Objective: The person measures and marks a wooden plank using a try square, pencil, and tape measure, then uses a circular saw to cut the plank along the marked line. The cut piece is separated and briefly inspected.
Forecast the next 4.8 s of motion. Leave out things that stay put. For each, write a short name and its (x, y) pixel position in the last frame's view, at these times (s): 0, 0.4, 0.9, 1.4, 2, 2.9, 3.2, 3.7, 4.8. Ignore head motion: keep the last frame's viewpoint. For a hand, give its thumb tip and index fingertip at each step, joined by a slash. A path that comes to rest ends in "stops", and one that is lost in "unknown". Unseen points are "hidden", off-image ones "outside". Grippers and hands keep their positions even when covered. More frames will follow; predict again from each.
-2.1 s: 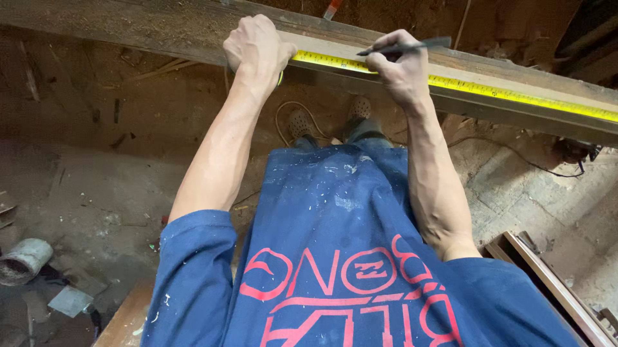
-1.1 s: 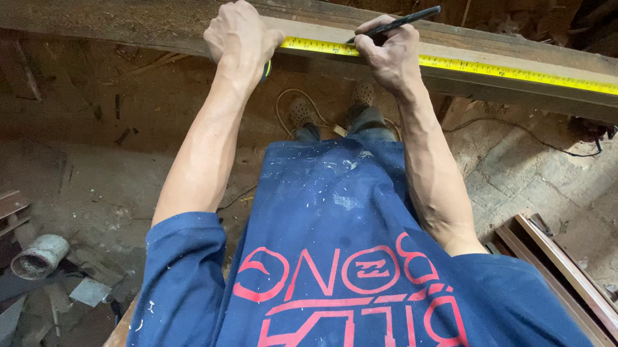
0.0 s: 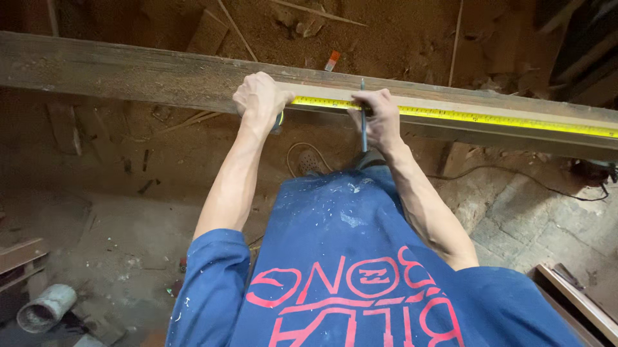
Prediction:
yellow and black tape measure: (275, 118) (273, 120) (276, 127) (279, 127) (280, 128) (283, 132) (285, 134) (283, 131) (284, 127)
dark pencil: (364, 116) (360, 120) (357, 103) (355, 97) (355, 98) (395, 101) (388, 107) (384, 104) (377, 79)
left hand: (290, 96)/(272, 94) (289, 97)/(270, 93) (287, 103)/(271, 102) (292, 104)/(274, 100) (294, 104)/(272, 102) (295, 106)/(282, 106) (299, 109)/(287, 108) (296, 105)/(283, 105) (296, 104)/(280, 104)
right hand: (353, 106)/(356, 95) (355, 109)/(352, 102) (335, 107)/(333, 99) (331, 102)/(332, 99) (332, 103)/(332, 100) (366, 105)/(367, 102) (362, 110)/(364, 107) (358, 106)/(360, 104) (359, 100)/(366, 104)

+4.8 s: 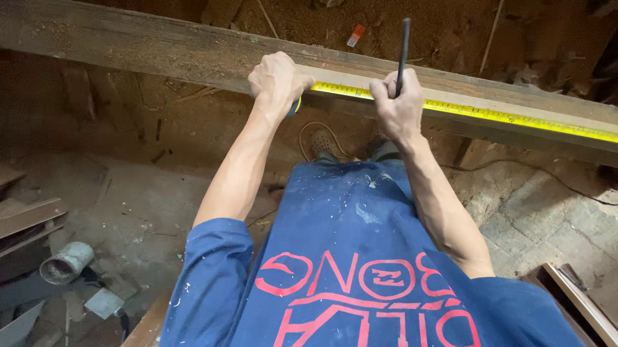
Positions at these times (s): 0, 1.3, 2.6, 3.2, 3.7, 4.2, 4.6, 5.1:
yellow and black tape measure: (293, 104) (276, 101) (285, 106) (285, 100) (288, 94) (294, 158) (303, 157) (314, 146)
dark pencil: (402, 60) (351, 113) (362, 54) (370, 65) (366, 66) (363, 73) (342, 39) (352, 40)
left hand: (307, 80)/(290, 78) (298, 76)/(282, 74) (303, 79)/(274, 73) (303, 73)/(276, 68) (304, 72)/(275, 64) (305, 125)/(301, 136) (307, 121)/(303, 131) (313, 109)/(313, 116)
right hand: (377, 83)/(385, 87) (370, 105)/(367, 101) (339, 66)/(335, 69) (344, 71)/(348, 70) (341, 71)/(344, 69) (359, 89)/(345, 95) (307, 72)/(320, 77) (312, 73)/(329, 80)

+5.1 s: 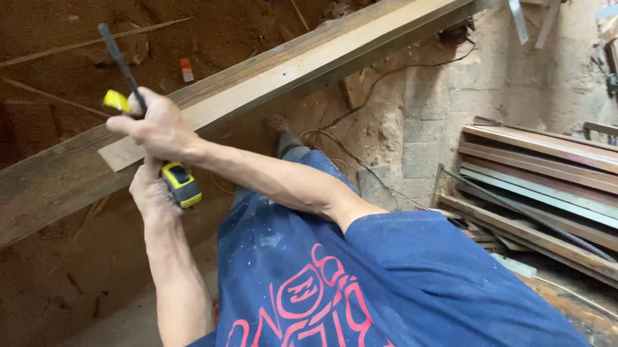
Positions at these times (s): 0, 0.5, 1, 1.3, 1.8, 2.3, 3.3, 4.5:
yellow and black tape measure: (181, 184) (190, 198) (183, 203) (181, 199) (176, 204) (132, 185) hidden outside
dark pencil: (124, 69) (185, 41) outside (169, 28) (163, 13) (130, 74) (425, 27) hidden
left hand: (154, 152)/(163, 157) (184, 157)/(184, 169) (180, 160)/(179, 170) (179, 158)/(178, 168) (177, 161)/(179, 168) (80, 172)/(106, 173) (255, 103)/(252, 109) (311, 55)/(268, 27)
right hand: (109, 124)/(137, 119) (148, 50)/(165, 57) (156, 5)/(170, 26) (146, 67)/(166, 74) (135, 57)/(161, 67) (118, 116)/(138, 122) (388, 20)/(389, 41) unknown

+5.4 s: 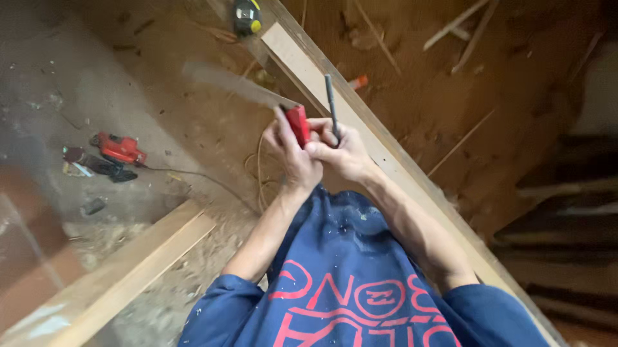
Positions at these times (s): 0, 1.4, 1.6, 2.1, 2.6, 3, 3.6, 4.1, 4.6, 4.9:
dark pencil: (332, 108) (339, 98) (358, 82) (361, 98) (312, 103) (324, 80) (353, 63) (333, 86) (350, 67) (369, 77)
try square with red handle: (266, 97) (293, 147) (292, 147) (293, 147) (294, 147) (293, 145) (292, 144) (292, 143) (290, 143) (284, 139)
left hand: (312, 129)/(276, 109) (365, 159)/(320, 124) (365, 159)/(319, 124) (363, 153)/(322, 124) (365, 153)/(326, 125) (367, 151)/(322, 122) (366, 150)/(321, 120) (364, 150)/(321, 120) (365, 146)/(317, 118) (362, 142)/(313, 115)
right hand: (307, 143)/(318, 140) (330, 130)/(346, 128) (356, 103)/(348, 113) (341, 101)/(341, 102) (298, 111)/(303, 111) (308, 86)/(310, 92) (338, 70)/(338, 68) (327, 86)/(322, 90) (342, 68)/(340, 72) (360, 76)/(357, 78)

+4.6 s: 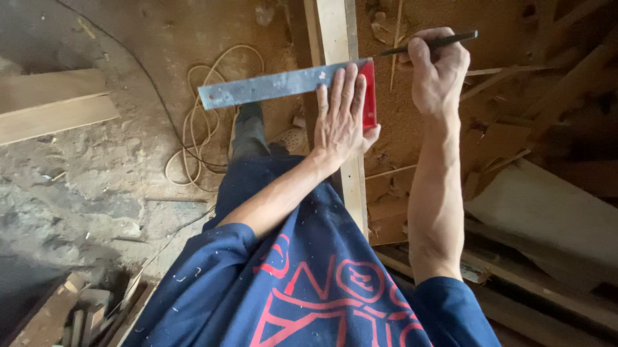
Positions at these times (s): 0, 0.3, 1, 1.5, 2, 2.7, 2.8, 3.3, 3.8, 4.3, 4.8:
dark pencil: (429, 43) (432, 65) (394, 52) (434, 29) (442, 18) (405, 36) (407, 35) (378, 11) outside (431, 18) (456, 19)
try square with red handle: (307, 81) (308, 76) (307, 79) (309, 76) (312, 54) (313, 50) (314, 50) (311, 51) (319, 44) (374, 3) outside
left hand: (379, 127)/(357, 74) (378, 122)/(355, 68) (376, 124)/(355, 73) (379, 117)/(358, 64) (380, 101)/(357, 47) (378, 107)/(360, 47) (380, 104)/(360, 45) (383, 100)/(362, 44) (387, 91)/(363, 31) (317, 83)/(315, 67) (375, 53)/outside
right hand: (421, 39)/(414, 41) (426, 58)/(420, 58) (389, 45)/(383, 46) (426, 24)/(421, 31) (418, 28)/(404, 40) (376, 50)/(388, 58) (384, 44)/(387, 53) outside/(367, 11) outside (421, 28)/(404, 33) (443, 27)/(428, 27)

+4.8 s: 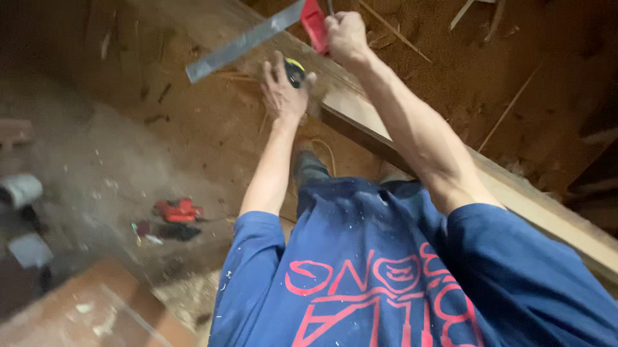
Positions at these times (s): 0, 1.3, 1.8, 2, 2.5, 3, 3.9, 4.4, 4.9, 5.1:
yellow and black tape measure: (294, 72) (376, 191) (412, 205) (404, 192) (395, 194) (395, 192) (422, 187) (411, 188) (324, 130) (325, 131)
dark pencil: (330, 8) hidden (475, 213) (522, 235) (519, 221) (516, 225) (473, 191) (509, 230) (514, 226) (517, 225)
try square with red handle: (270, 28) hidden hidden (229, 5) stops
left hand: (310, 79)/(275, 57) (377, 193)/(383, 175) (443, 197)/(420, 189) (427, 176)/(407, 164) (411, 168)/(390, 153) (412, 166)/(387, 152) (462, 179)/(438, 164) (451, 176)/(431, 160) (363, 115)/(345, 103) (364, 116)/(346, 101)
right hand: (327, 21)/(322, 30) (424, 204)/(423, 199) (474, 205)/(461, 214) (510, 219)/(498, 226) (514, 211)/(500, 213) (516, 214)/(498, 215) (468, 182)/(451, 193) (492, 211)/(488, 217) (493, 207)/(486, 212) (498, 205)/(489, 210)

